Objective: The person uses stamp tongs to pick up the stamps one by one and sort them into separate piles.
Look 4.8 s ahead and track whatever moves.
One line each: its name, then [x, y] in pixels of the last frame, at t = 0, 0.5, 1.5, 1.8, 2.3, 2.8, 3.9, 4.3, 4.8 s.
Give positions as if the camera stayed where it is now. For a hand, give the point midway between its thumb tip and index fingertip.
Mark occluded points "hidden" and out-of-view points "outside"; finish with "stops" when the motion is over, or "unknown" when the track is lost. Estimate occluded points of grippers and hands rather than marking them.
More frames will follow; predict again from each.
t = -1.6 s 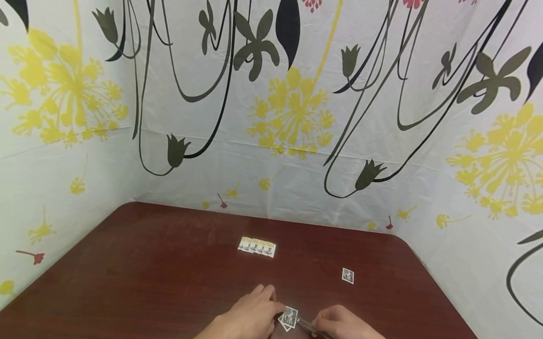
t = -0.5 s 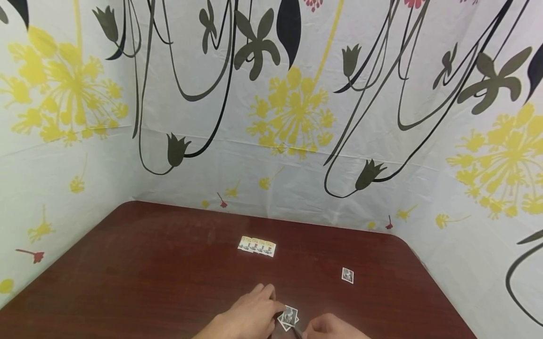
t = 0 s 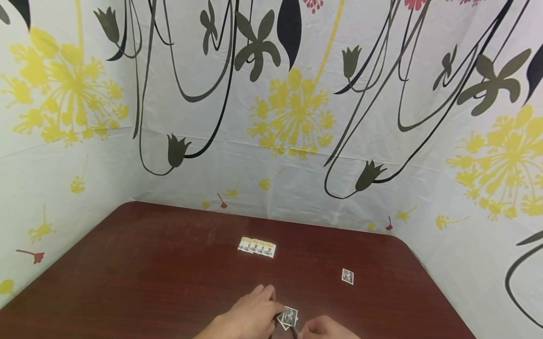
metal stamp tongs: [295, 334] [297, 334] [306, 332] [309, 330] [314, 329] [319, 326] [328, 325] [333, 325] [337, 323]
dark gray stamp with white border: [289, 316] [290, 316] [297, 309] [300, 306] [305, 304] [308, 302] [316, 299] [320, 297] [321, 297]
right hand: outside outside [316, 338] [317, 334] [320, 330] [323, 327] [333, 323] [334, 322] [338, 319]

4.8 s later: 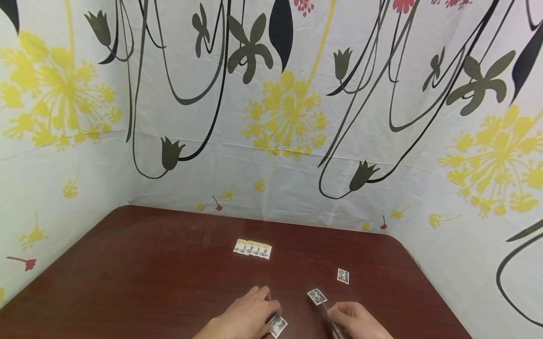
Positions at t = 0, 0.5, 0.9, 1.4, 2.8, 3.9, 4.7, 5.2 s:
metal stamp tongs: [333, 323] [338, 321] [341, 318] [345, 316] [356, 308] [350, 304] [350, 310] [338, 316]
dark gray stamp with white border: [316, 297] [323, 292] [328, 287] [333, 284] [352, 278] stops
right hand: [333, 319] [337, 316] [340, 312] [345, 308] [358, 294] [353, 292] [348, 299] [336, 310]

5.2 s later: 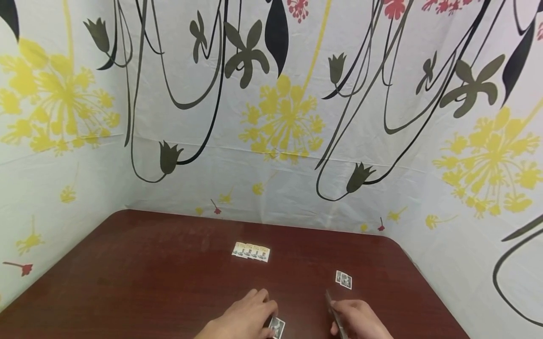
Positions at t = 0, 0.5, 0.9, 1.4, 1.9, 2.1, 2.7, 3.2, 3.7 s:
metal stamp tongs: [336, 317] [323, 323] [311, 327] [295, 337] outside outside outside stops
right hand: [334, 311] [324, 322] [316, 329] outside outside outside outside outside outside

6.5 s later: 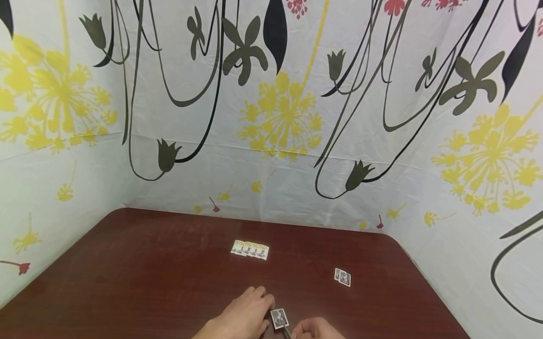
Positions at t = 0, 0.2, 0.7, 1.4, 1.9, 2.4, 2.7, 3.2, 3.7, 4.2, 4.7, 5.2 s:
metal stamp tongs: [288, 333] [290, 332] [301, 327] [308, 324] [316, 322] [319, 319] [324, 317] [335, 314] [342, 312] [348, 312] [353, 311] [356, 311]
dark gray stamp with white border: [279, 318] [282, 315] [292, 305] [298, 297] [305, 291] [309, 287] [315, 285] [326, 281] [334, 279] [340, 277] [347, 277] [350, 281]
right hand: outside outside [307, 330] [311, 325] [316, 319] [320, 314] [325, 311] [335, 306] [342, 302] [347, 300] [353, 295] [356, 297]

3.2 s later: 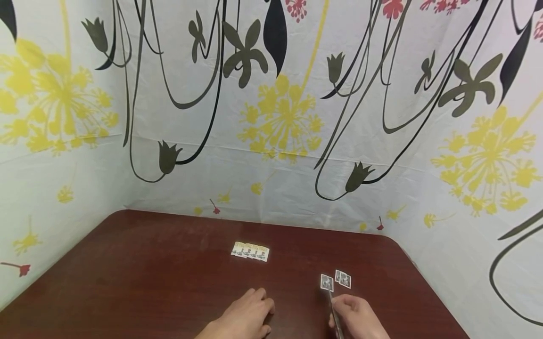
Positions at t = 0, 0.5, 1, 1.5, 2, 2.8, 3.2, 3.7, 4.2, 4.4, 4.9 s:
metal stamp tongs: [335, 315] [342, 313] [348, 313] [353, 312] [357, 312] [358, 311] [357, 303] [351, 301] [341, 294] [341, 305] [325, 300]
dark gray stamp with white border: [327, 282] [335, 280] [340, 278] [347, 278] [350, 282] stops
right hand: [335, 307] [343, 303] [347, 301] [353, 297] [356, 299] [355, 299] [357, 299] [354, 300] [342, 300] [338, 300] [330, 304]

